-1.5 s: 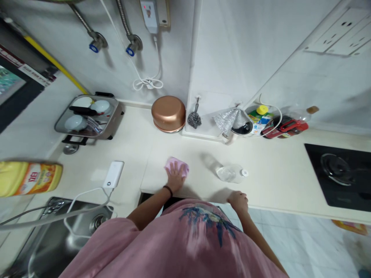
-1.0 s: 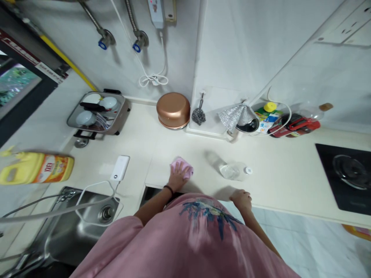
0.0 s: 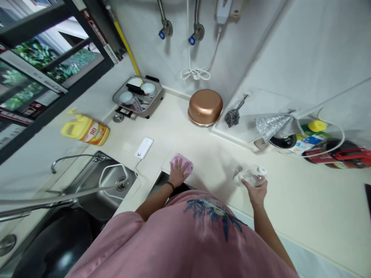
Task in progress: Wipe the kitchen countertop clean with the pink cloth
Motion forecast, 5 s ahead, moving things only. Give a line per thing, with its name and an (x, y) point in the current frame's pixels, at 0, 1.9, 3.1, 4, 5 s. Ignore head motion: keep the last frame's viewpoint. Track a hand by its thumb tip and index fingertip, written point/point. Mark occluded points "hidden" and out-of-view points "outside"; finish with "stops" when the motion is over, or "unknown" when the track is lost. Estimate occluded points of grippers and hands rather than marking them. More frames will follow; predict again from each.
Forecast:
pink cloth: (182, 165) (178, 139) (179, 157) (210, 165) (235, 159)
clear plastic bottle with white cap: (252, 176) (266, 191) stops
left hand: (188, 174)/(188, 163) (185, 148)/(183, 142) (185, 166)/(184, 156) (213, 177)/(215, 166) (234, 168)/(240, 159)
right hand: (243, 180)/(257, 176) (245, 208)/(257, 211) (244, 207)/(256, 209) (244, 215)/(257, 210) (239, 217)/(256, 211)

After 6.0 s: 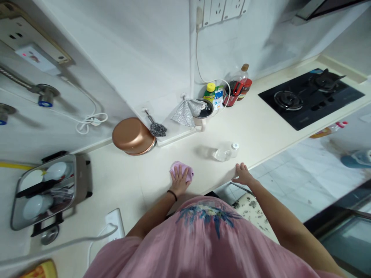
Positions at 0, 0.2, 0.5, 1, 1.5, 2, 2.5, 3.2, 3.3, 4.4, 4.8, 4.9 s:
pink cloth: (181, 171) (190, 160) (203, 165) (167, 183) (197, 179) (188, 172) (211, 168) (200, 155) (199, 154) (193, 142) (202, 171) (204, 175)
left hand: (189, 182)/(187, 169) (198, 168)/(195, 156) (209, 176)/(210, 163) (177, 188)/(173, 178) (204, 191)/(204, 179) (196, 182)/(195, 170) (216, 180)/(218, 168) (188, 169)/(185, 161) (176, 174)/(169, 167) (154, 199)/(145, 197) (154, 199)/(145, 196) (156, 198)/(148, 194)
right hand: (233, 182)/(238, 165) (233, 182)/(238, 165) (232, 182)/(237, 165) (233, 181)/(237, 165) (233, 181)/(237, 164) (232, 182)/(237, 164) (233, 182)/(237, 165) (212, 175)/(209, 165) (201, 166)/(198, 155) (192, 149)/(189, 141) (207, 179)/(199, 175) (210, 183)/(203, 180)

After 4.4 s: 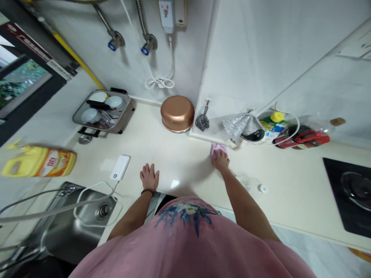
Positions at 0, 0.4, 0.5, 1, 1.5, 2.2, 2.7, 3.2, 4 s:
pink cloth: (219, 153) (208, 182) (207, 187) (207, 149) (192, 181) (183, 183) (188, 155) (180, 147) (169, 139)
right hand: (213, 158)/(216, 150) (207, 193)/(204, 184) (208, 198)/(203, 190) (204, 154)/(203, 147) (195, 190)/(189, 184) (188, 193)/(181, 189) (187, 166)/(183, 160) (181, 157)/(177, 151) (168, 148)/(166, 143)

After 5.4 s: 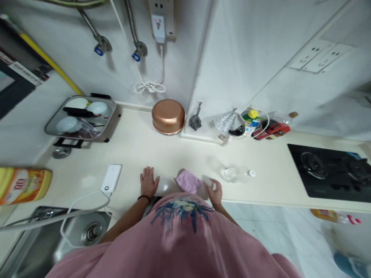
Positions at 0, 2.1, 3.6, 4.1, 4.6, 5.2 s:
pink cloth: (188, 181) (188, 181) (193, 148) (179, 147) (195, 157) (218, 171)

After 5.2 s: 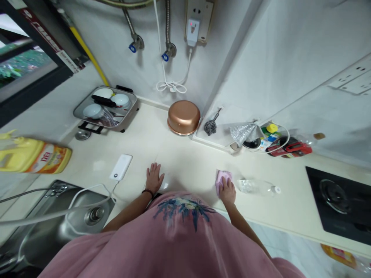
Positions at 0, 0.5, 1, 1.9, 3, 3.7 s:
pink cloth: (224, 181) (219, 177) (218, 165) (207, 158) (191, 150) (178, 166)
right hand: (221, 186)/(222, 178) (216, 183)/(219, 175) (214, 172)/(217, 163) (206, 164)/(206, 157) (191, 158)/(189, 150) (182, 176)/(176, 170)

